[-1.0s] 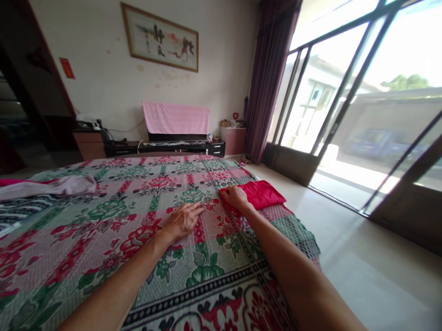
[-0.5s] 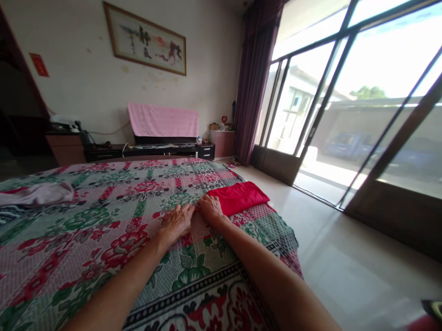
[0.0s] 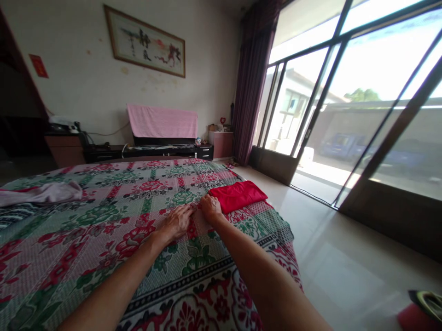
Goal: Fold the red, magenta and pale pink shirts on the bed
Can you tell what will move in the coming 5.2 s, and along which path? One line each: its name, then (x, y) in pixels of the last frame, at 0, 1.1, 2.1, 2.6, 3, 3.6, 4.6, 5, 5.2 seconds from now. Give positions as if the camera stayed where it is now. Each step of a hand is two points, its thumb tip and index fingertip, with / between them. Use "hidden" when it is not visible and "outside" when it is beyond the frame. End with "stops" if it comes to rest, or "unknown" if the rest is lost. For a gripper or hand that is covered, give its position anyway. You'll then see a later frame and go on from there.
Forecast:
magenta shirt with yellow print: (25, 189) (25, 189) outside outside outside (10, 237) (77, 232) (69, 235) (57, 235)
left hand: (188, 217)/(194, 212) (76, 242)/(81, 238) (63, 238)/(83, 231) (13, 244)/(32, 229) (34, 249)/(39, 231) (30, 246)/(46, 234) (13, 255)/(18, 238) outside/(12, 241) outside
right hand: (204, 201)/(202, 203) (142, 215)/(141, 217) (149, 210)/(146, 207) (129, 215)/(128, 219) (112, 239)/(105, 225) (137, 219)/(128, 206) (182, 189)/(181, 188) (157, 201)/(163, 197) (148, 214)/(156, 207)

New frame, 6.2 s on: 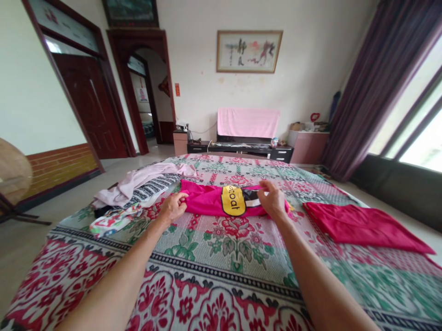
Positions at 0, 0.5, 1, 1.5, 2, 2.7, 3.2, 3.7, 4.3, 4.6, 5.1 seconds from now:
magenta shirt with yellow print: (227, 200) (228, 200) (226, 204) (227, 207) (228, 207) (228, 205) (225, 204) (225, 203) (225, 204) (225, 204) (216, 203)
left hand: (182, 204)/(188, 197) (176, 206)/(179, 204) (173, 189)/(173, 186) (180, 191)/(178, 188) (184, 199)/(182, 192) (177, 212)/(176, 208) (174, 189)/(172, 190) (180, 194)/(180, 189) (180, 196)/(182, 195) (177, 193)/(179, 193) (157, 179)/(155, 177)
right hand: (260, 191)/(257, 184) (236, 210)/(233, 213) (243, 209)/(242, 213) (247, 200)/(248, 209) (248, 199)/(244, 201) (218, 214)/(217, 217) (222, 206)/(217, 207) (224, 204)/(220, 205) (224, 202)/(221, 204) (221, 207)/(216, 206) (217, 205)/(211, 203)

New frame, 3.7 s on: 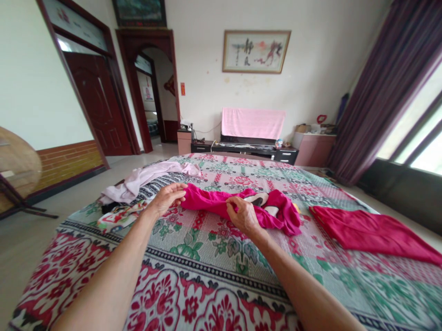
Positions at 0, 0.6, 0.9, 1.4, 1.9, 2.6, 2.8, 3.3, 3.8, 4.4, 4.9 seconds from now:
magenta shirt with yellow print: (231, 204) (231, 205) (231, 204) (222, 203) (225, 204) (229, 211) (227, 211) (228, 206) stops
left hand: (187, 193)/(186, 188) (186, 195)/(187, 194) (183, 192)/(185, 192) (164, 177)/(162, 175) (157, 179)/(156, 177) (159, 181)/(158, 179) (160, 184)/(160, 181) (153, 182)/(152, 179) (153, 184)/(151, 180) (154, 185)/(154, 181) (160, 187)/(159, 181)
right hand: (230, 204)/(226, 205) (230, 203)/(226, 204) (226, 208)/(222, 206) (224, 205)/(217, 204) (267, 224)/(257, 213) (278, 200)/(277, 202) (269, 216)/(271, 216) (289, 195)/(279, 193) (285, 193)/(275, 195) (264, 205)/(260, 199) (277, 189)/(271, 191)

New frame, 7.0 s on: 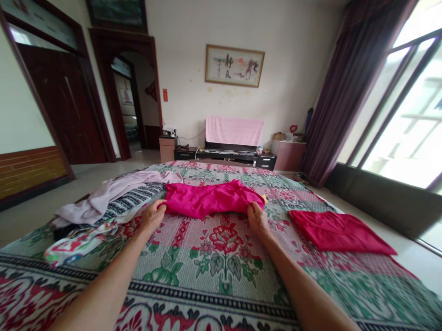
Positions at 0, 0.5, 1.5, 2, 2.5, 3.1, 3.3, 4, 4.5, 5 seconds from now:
magenta shirt with yellow print: (213, 199) (217, 203) (209, 204) (208, 208) stops
left hand: (164, 205)/(167, 203) (153, 199)/(153, 194) (165, 210)/(169, 209) (168, 208)/(167, 202) (166, 205)/(165, 205) (163, 210)/(168, 200) (159, 208)/(163, 205) (159, 210)/(160, 211) (156, 205)/(157, 203) (153, 204)/(154, 203)
right hand: (249, 206)/(245, 209) (286, 198)/(282, 200) (248, 209)/(242, 209) (251, 206)/(247, 205) (252, 212)/(246, 211) (252, 214)/(248, 214) (249, 208)/(248, 210) (256, 210)/(252, 215) (256, 214)/(250, 216) (267, 211)/(262, 212)

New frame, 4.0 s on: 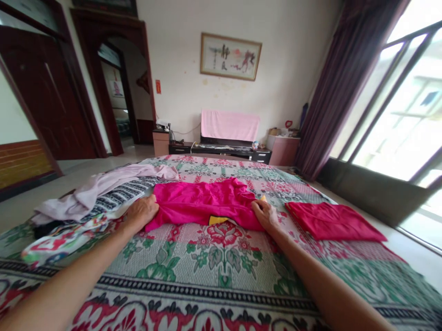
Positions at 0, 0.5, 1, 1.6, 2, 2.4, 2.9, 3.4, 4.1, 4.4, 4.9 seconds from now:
left hand: (153, 204)/(154, 206) (150, 200)/(151, 198) (147, 198)/(148, 197) (142, 196)/(140, 195) stops
right hand: (254, 202)/(250, 207) (254, 206)/(248, 208) (266, 203)/(260, 204) (278, 207)/(273, 201) (252, 208)/(244, 206) (248, 211)/(243, 207) (254, 211)/(250, 207) (255, 213)/(251, 214) (247, 218)/(244, 206) (247, 219)/(243, 212) (246, 218)/(242, 216)

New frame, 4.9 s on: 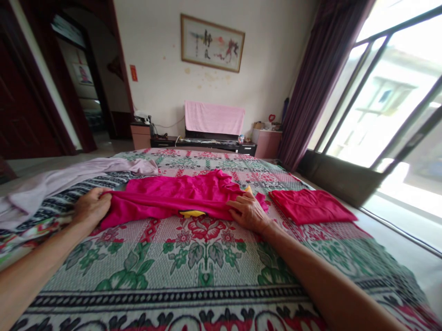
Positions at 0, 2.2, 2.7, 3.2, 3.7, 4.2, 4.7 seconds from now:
magenta shirt with yellow print: (184, 198) (187, 213) (196, 203) (200, 124) (195, 180) (194, 181) (191, 190)
left hand: (109, 195)/(110, 191) (99, 236)/(103, 235) (115, 163)/(120, 161) (105, 115)/(108, 113) (121, 197)/(128, 196) (113, 198)/(120, 196) (110, 213)/(117, 214)
right hand: (230, 209)/(226, 208) (272, 224)/(274, 230) unknown

